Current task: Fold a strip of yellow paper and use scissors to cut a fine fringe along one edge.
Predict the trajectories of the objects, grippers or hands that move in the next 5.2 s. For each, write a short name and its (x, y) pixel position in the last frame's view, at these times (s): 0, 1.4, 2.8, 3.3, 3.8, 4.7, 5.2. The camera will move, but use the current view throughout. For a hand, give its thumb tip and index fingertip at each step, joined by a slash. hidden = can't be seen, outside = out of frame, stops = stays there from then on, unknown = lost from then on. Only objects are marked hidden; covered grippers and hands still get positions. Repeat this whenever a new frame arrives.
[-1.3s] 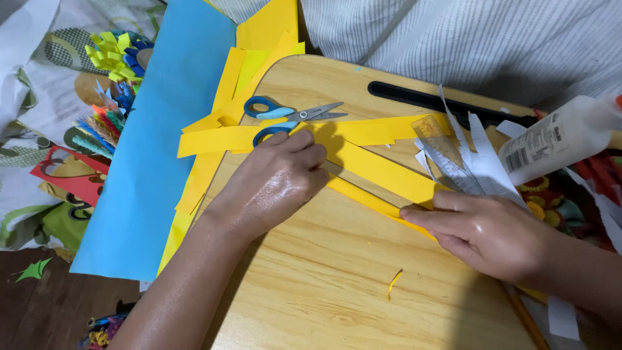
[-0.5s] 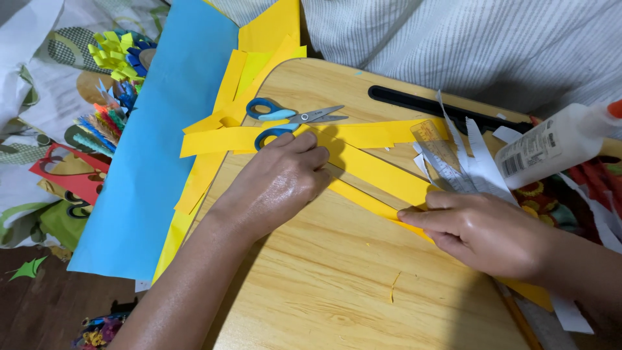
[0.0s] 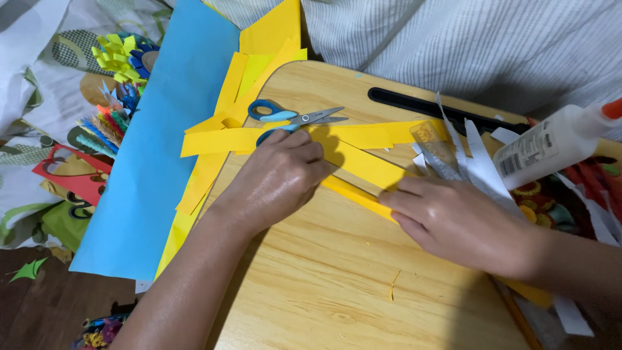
long folded yellow paper strip: (389, 212) (376, 201) (371, 198) (382, 207) (465, 284) (422, 297) (427, 283)
left hand: (319, 173)/(327, 168) (321, 167)/(321, 171) (306, 163)/(321, 169) (313, 170)/(322, 160) (372, 159)/(368, 160) (392, 156)/(387, 134) (398, 161)/(400, 153)
right hand: (396, 212)/(379, 204) (386, 198)/(369, 195) (389, 200)/(371, 199) (387, 201)/(369, 196) (418, 180)/(391, 186) (399, 168)/(393, 163) (401, 160)/(393, 161)

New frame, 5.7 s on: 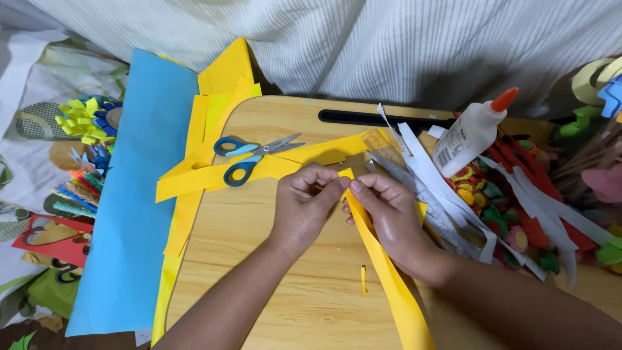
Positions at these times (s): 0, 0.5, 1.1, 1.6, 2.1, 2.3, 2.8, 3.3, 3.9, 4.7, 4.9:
long folded yellow paper strip: (391, 279) (374, 277) (367, 269) (366, 266) (364, 268) (360, 264) (362, 263) (361, 264) (361, 254) (363, 247) (362, 240)
left hand: (347, 181)/(346, 176) (345, 177)/(343, 179) (333, 172)/(332, 180) (340, 177)/(335, 180) (333, 170)/(332, 178) (324, 164)/(322, 171) (320, 163)/(320, 170) (324, 164)/(323, 172) (335, 167)/(326, 189) (340, 174)/(330, 192) (338, 168)/(331, 188)
right hand: (355, 183)/(343, 187) (347, 190)/(345, 199) (344, 192)/(343, 201) (341, 194)/(339, 204) (340, 197)/(337, 204) (333, 203)/(329, 210) (334, 202)/(331, 206) (333, 204)/(332, 208) (339, 199)/(335, 204) (344, 193)/(341, 200) (345, 191)/(342, 198)

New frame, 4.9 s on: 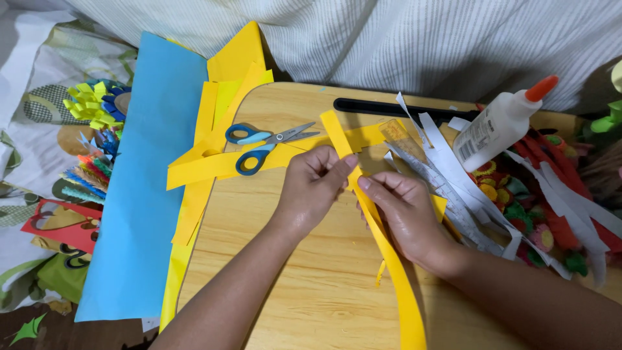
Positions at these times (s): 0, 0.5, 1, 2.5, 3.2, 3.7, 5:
long folded yellow paper strip: (378, 232) (377, 228) (376, 229) (368, 213) (361, 204) (360, 205) (352, 189)
right hand: (361, 180)/(357, 188) (360, 180)/(356, 187) (359, 185)/(354, 191) (358, 185)/(355, 192) (353, 191)/(353, 195) (352, 191)/(350, 197) (351, 191)/(350, 200)

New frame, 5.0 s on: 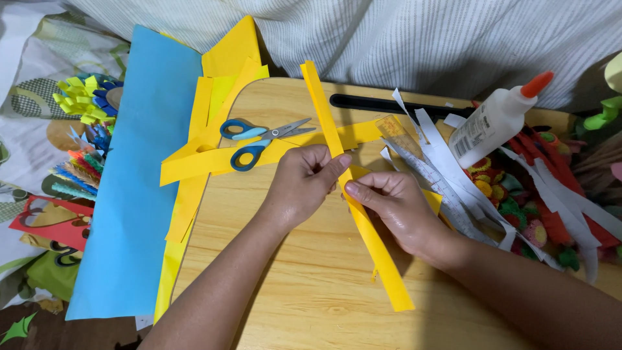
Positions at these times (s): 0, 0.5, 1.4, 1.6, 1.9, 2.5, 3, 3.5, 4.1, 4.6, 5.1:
long folded yellow paper strip: (348, 185) (339, 173) (341, 162) (342, 165) (351, 167) (342, 160) (337, 164) (350, 176) (359, 159) (362, 157) (370, 145)
left hand: (347, 157)/(335, 181) (336, 147)/(328, 171) (343, 143)/(335, 162) (347, 141)/(341, 161) (352, 156)/(337, 163) (348, 161)/(343, 164) (341, 152)/(334, 165) (341, 146)/(339, 162) (362, 181)/(359, 181) (359, 187)/(357, 185) (358, 188)/(358, 189)
right hand: (347, 187)/(346, 196) (342, 191)/(342, 182) (357, 176)/(343, 178) (360, 184)/(357, 173) (352, 186)/(367, 167) (341, 196)/(356, 182) (338, 203)/(356, 173) (350, 181)/(346, 167) (366, 167)/(359, 151) (361, 172)/(359, 154) (361, 166)/(367, 140)

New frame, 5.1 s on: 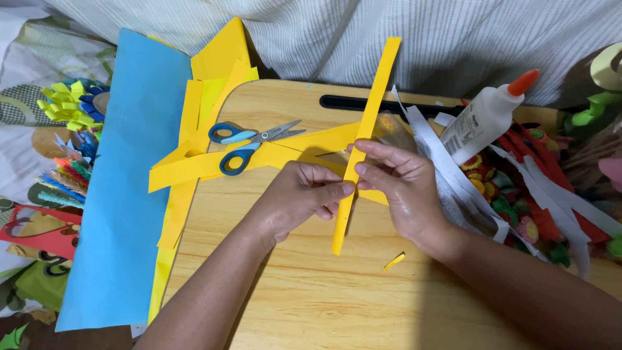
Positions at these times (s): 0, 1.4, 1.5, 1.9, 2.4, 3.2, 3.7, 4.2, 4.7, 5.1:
long folded yellow paper strip: (361, 146) (344, 155) (339, 155) (338, 153) (326, 158) (343, 138) (349, 134) (361, 131) (361, 131) (362, 119)
left hand: (350, 190)/(349, 190) (337, 166)/(339, 171) (337, 167)/(338, 169) (339, 168)/(338, 172) (327, 153)/(329, 162) (335, 172)/(338, 174) (339, 175)/(341, 179) (342, 188)/(343, 186) stops
right hand: (352, 167)/(357, 141) (344, 198)/(349, 141) (341, 204)/(343, 144) (341, 205)/(340, 146) (339, 212)/(347, 134) (343, 188)/(343, 145) (348, 188)/(351, 141) (353, 180)/(362, 132) (353, 180)/(363, 130) (341, 182)/(348, 141)

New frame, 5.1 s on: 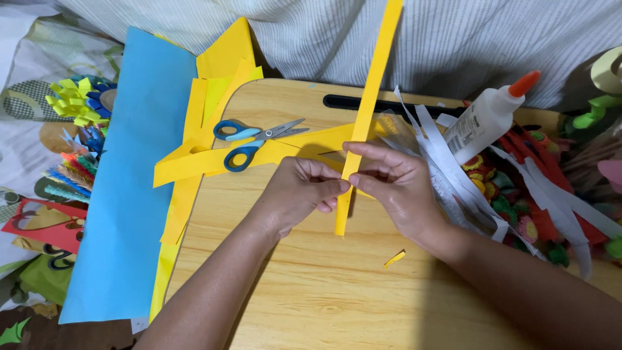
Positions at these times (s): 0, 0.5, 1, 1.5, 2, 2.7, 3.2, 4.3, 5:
long folded yellow paper strip: (364, 119) (370, 116) (367, 116) (370, 118) (370, 115) (376, 111) (375, 115) (388, 137) (519, 172)
left hand: (345, 187)/(344, 182) (345, 187)/(346, 187) (345, 186)/(346, 185) (345, 188)/(346, 189) (346, 186)/(346, 188) (345, 193)/(346, 194) (345, 197)/(348, 198) (257, 89)/(257, 93) (361, 135)/(355, 120)
right hand: (343, 180)/(350, 139) (350, 180)/(356, 138) (347, 176)/(350, 149) (348, 175)/(354, 147) (349, 181)/(356, 144) (353, 181)/(361, 141) (356, 180)/(363, 139) (462, 136)/(414, 124) (387, 145)/(388, 123)

